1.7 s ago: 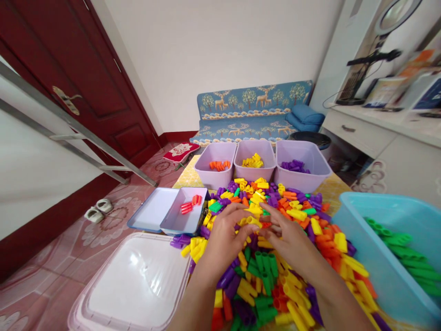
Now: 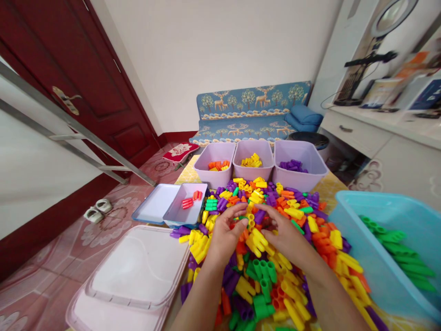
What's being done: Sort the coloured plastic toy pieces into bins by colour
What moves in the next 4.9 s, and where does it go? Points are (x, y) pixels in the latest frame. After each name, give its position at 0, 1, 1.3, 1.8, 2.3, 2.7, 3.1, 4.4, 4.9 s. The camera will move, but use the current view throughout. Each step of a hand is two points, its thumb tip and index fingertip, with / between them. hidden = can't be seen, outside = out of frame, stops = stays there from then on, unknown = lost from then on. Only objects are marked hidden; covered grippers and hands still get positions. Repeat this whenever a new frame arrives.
bunch of orange toy pieces: hidden hidden hidden (259, 222) (261, 212) (240, 190) hidden (218, 165) (218, 165)
left hand: (247, 219)/(247, 205) (232, 209)/(239, 199) (235, 210)/(241, 202) (237, 211)/(236, 203) (261, 219)/(255, 203) (242, 187)/(238, 180) unknown
right hand: (265, 231)/(254, 205) (266, 224)/(260, 212) (274, 214)/(270, 204) (260, 227)/(253, 219) (265, 214)/(262, 206) (272, 212)/(270, 202) (277, 210)/(274, 200) (255, 225)/(254, 202) (258, 230)/(253, 210)

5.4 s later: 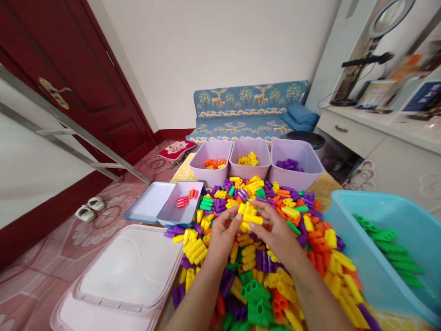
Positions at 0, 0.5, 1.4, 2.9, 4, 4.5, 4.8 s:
bunch of yellow toy pieces: (249, 215) (235, 202) (245, 161) (245, 161) (245, 161) hidden hidden
yellow plastic toy piece: hidden hidden hidden hidden (232, 201) (232, 223) (238, 229)
left hand: (245, 217)/(244, 210) (237, 204)/(234, 203) (259, 205)/(262, 185) (233, 213)/(239, 199) (231, 203)/(229, 196) (241, 227)/(236, 219) (247, 240)/(241, 223)
right hand: (250, 224)/(249, 206) (261, 218)/(258, 205) (271, 212)/(270, 200) (257, 224)/(253, 214) (259, 215)/(258, 208) (256, 217)/(254, 213) (256, 218)/(255, 211)

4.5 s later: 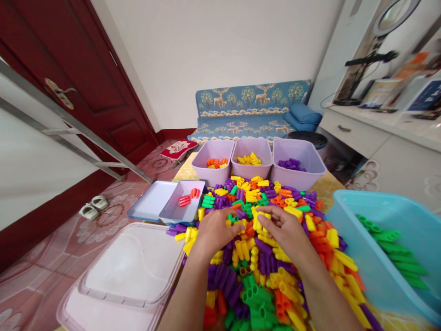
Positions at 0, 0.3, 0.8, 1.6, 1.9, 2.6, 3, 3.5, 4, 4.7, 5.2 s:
yellow plastic tube block: (260, 219) (259, 217) (256, 226) (251, 216) (255, 215) (250, 216) (254, 213) hidden hidden hidden hidden
yellow plastic toy piece: (234, 222) (239, 228) (223, 217) (236, 233) (233, 225) hidden hidden hidden hidden hidden hidden
purple plastic toy piece: hidden hidden hidden hidden hidden hidden hidden hidden (259, 245) (265, 218) (260, 222)
left hand: (242, 225)/(237, 218) (249, 238)/(242, 222) (227, 197)/(227, 196) (247, 208)/(247, 197) (233, 199)/(238, 198) (239, 205)/(243, 197) (249, 216)/(246, 201) (243, 217)/(246, 210) (234, 222)/(249, 208) (240, 212)/(240, 200) (243, 206)/(240, 198)
right hand: (258, 216)/(256, 212) (258, 217)/(257, 210) (256, 227)/(253, 217) (244, 220)/(241, 203) (256, 213)/(257, 205) (252, 217)/(250, 205) (251, 218)/(252, 204) (269, 224)/(266, 210) (267, 251)/(260, 246) (264, 222)/(261, 217) (262, 226)/(259, 217)

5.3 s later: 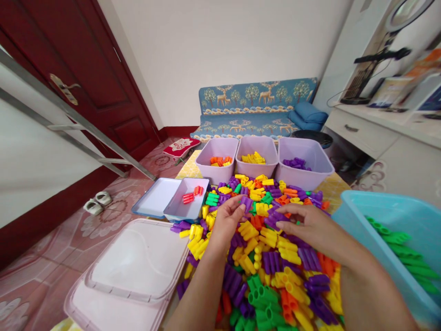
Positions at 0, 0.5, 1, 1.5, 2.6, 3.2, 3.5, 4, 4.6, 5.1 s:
purple plastic toy piece: (245, 204) (248, 207) (257, 212) (259, 215) hidden hidden hidden hidden hidden hidden
purple plastic tube block: hidden hidden hidden hidden hidden (254, 218) (253, 222) (269, 220) hidden hidden
left hand: (249, 205)/(244, 197) (253, 209)/(249, 203) (251, 211)/(252, 209) (221, 211)/(223, 196) (225, 230)/(238, 213) (249, 212)/(245, 209) (254, 213)/(249, 213) (228, 207)/(231, 197) (233, 213)/(232, 198) (243, 222)/(244, 198)
right hand: (276, 218)/(272, 212) (263, 196)/(263, 184) (256, 216)/(254, 209) (259, 218)/(257, 210) (282, 262)/(265, 258) (260, 222)/(256, 213) (255, 227)/(251, 207) (270, 218)/(266, 211) (270, 204)/(272, 191) (247, 223)/(244, 194)

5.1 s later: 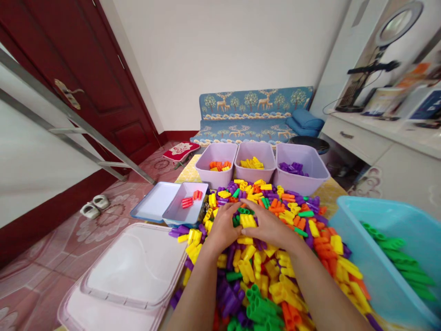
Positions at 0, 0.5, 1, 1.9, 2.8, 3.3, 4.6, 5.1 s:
yellow plastic tube block: (247, 222) (262, 227) hidden hidden hidden hidden hidden hidden
bunch of orange toy pieces: hidden hidden hidden hidden hidden (251, 221) (247, 213) (213, 152)
left hand: (241, 227)/(243, 203) (239, 213)/(241, 211) (256, 264)/(258, 216) (226, 218)/(229, 206) (248, 225)/(249, 206) (240, 221)/(247, 217) (247, 210)/(244, 201) (216, 156)/(210, 145)
right hand: (246, 228)/(242, 199) (263, 224)/(260, 210) (279, 247)/(267, 216) (258, 230)/(252, 213) (266, 225)/(264, 224) (262, 242)/(256, 238) (255, 219)/(259, 200) (262, 215)/(263, 201)

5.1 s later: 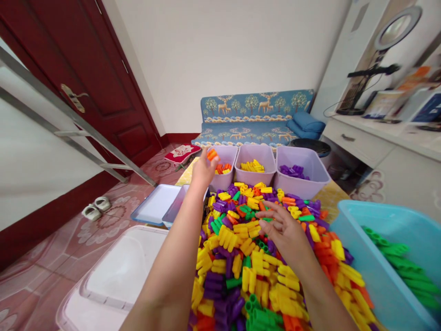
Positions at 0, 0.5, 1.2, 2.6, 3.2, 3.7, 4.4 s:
bunch of orange toy pieces: (212, 155) (219, 168) stops
yellow plastic toy piece: hidden hidden (237, 212) (244, 219) (247, 221) stops
green plastic toy piece: hidden hidden hidden hidden (266, 216) (280, 217) (297, 219)
left hand: (216, 159)/(210, 149) (234, 247)/(249, 225) (238, 217)/(238, 206) (243, 224)/(247, 215) (249, 229)/(247, 215) stops
right hand: (261, 219)/(263, 205) (262, 240)/(245, 223) (254, 224)/(253, 216) (253, 226)/(242, 213) (274, 230)/(264, 215) (281, 220)/(280, 213) (290, 218)/(298, 206)

